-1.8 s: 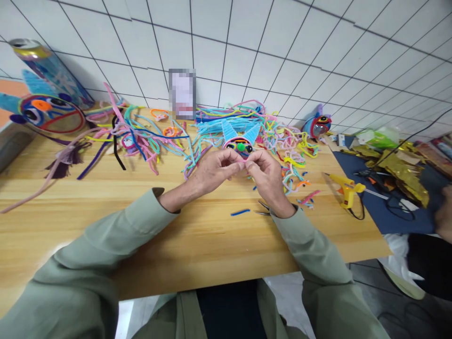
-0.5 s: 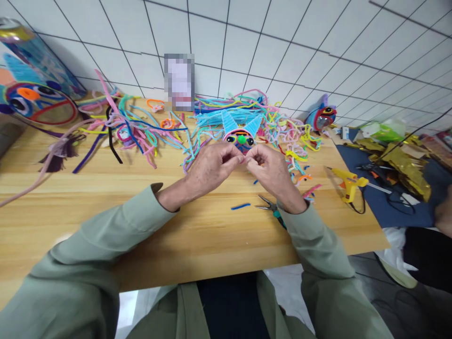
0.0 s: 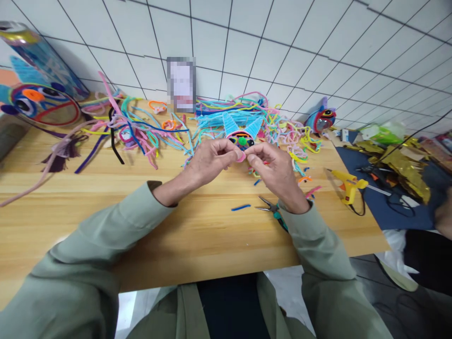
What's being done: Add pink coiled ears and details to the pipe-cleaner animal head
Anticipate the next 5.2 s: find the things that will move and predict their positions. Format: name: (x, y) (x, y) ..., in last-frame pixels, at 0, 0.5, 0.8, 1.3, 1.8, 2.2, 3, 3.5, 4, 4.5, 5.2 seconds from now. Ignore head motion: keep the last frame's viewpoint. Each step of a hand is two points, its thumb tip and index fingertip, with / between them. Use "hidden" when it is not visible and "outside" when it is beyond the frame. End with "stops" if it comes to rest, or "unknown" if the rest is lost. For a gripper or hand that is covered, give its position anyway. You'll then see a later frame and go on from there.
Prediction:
left hand: (240, 156)/(239, 162) (244, 160)/(240, 165) (243, 161)/(240, 167) (244, 160)/(241, 166) (245, 156)/(238, 164) (245, 158)/(240, 165) (245, 152)/(240, 162) (253, 154)/(249, 153) (247, 156)/(247, 157) (242, 158)/(241, 162) (244, 154)/(239, 158)
right hand: (247, 156)/(244, 159) (245, 159)/(242, 160) (246, 160)/(242, 161) (246, 159)/(242, 160) (246, 156)/(245, 155) (244, 159)/(243, 159) (242, 155)/(246, 155) (245, 152)/(250, 150) (242, 155)/(247, 153) (242, 159)/(245, 160) (243, 156)/(245, 158)

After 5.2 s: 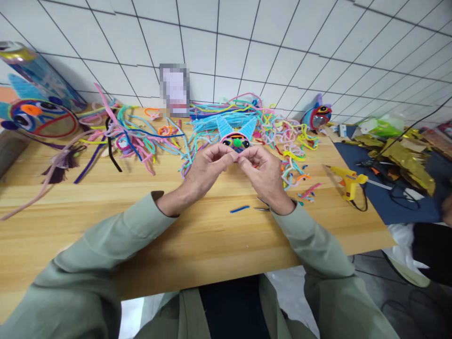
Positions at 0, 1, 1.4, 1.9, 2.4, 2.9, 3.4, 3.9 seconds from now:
left hand: (238, 155)/(233, 160) (241, 157)/(232, 167) (244, 154)/(234, 165) (244, 158)/(231, 169) (245, 157)/(236, 163) stops
right hand: (237, 158)/(240, 160) (241, 152)/(239, 147) (241, 153)/(236, 150) (245, 147)/(242, 158) (240, 149)/(242, 160) (240, 149)/(243, 161) (241, 151)/(242, 157) (245, 154)/(246, 157)

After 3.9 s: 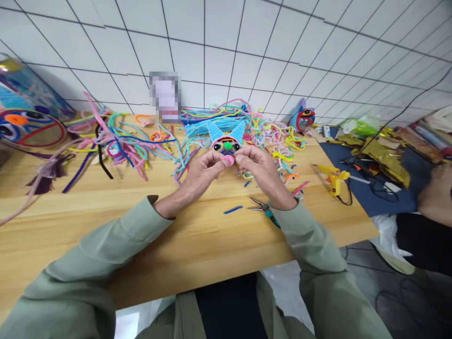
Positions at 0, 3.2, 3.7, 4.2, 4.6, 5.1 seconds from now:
small pink pipe-cleaner coil: (228, 160) (228, 188) stops
yellow hot glue gun: (334, 176) (264, 172) (259, 177) (255, 181) stops
left hand: (236, 160)/(225, 166) (225, 209)/(231, 193) stops
right hand: (235, 156)/(236, 159) (263, 187)/(266, 184) unknown

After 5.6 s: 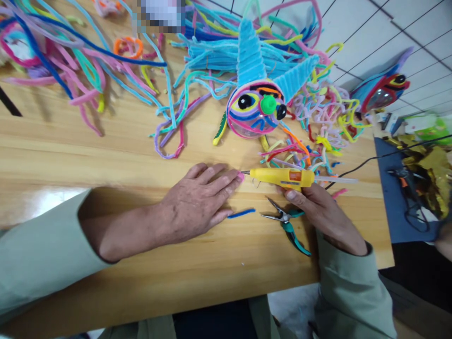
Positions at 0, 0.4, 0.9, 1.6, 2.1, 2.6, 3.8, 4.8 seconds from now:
right hand: (283, 191)/(278, 192) (282, 190)/(276, 192) (281, 190)/(275, 192) (282, 188)/(275, 187) (284, 189)/(277, 189) (284, 190)/(274, 185) (286, 190)/(276, 181) (281, 192)/(273, 191)

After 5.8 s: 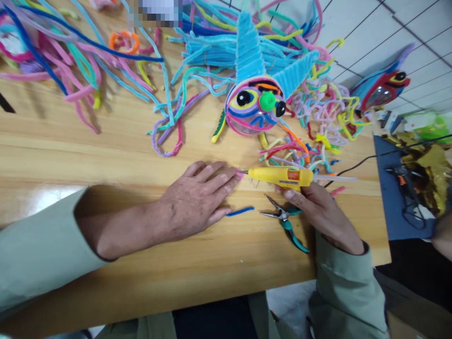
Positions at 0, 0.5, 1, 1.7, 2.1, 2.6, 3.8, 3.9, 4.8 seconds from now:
yellow hot glue gun: (282, 177) (287, 176) (284, 176) (283, 177) (302, 176) outside hidden hidden (398, 200)
left hand: (230, 202)/(240, 178) (229, 203)/(241, 180) (229, 203)/(241, 180) (229, 203)/(240, 181) (229, 203)/(240, 181) (226, 199)/(240, 180) (227, 195)/(232, 179) (227, 190)/(226, 180) (231, 171)/(227, 170)
right hand: (281, 190)/(272, 189) (286, 189)/(277, 187) (282, 190)/(273, 188) (283, 190)/(273, 189) (294, 187)/(281, 186) (440, 205)/(392, 189) unknown

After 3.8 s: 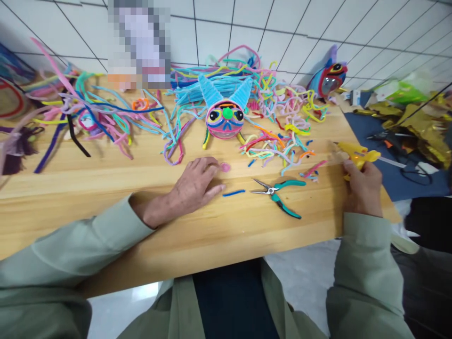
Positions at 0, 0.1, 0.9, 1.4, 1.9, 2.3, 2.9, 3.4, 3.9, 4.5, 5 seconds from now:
small pink pipe-cleaner coil: (225, 167) (225, 167) (228, 167) (228, 166) (228, 167) (238, 164) stops
left hand: (222, 184)/(224, 172) (221, 179)/(220, 174) (222, 167)/(219, 167) (225, 167)/(219, 164) (228, 165)/(219, 168) (242, 164)/(226, 163) (239, 168)/(230, 167) (241, 169)/(232, 170) stops

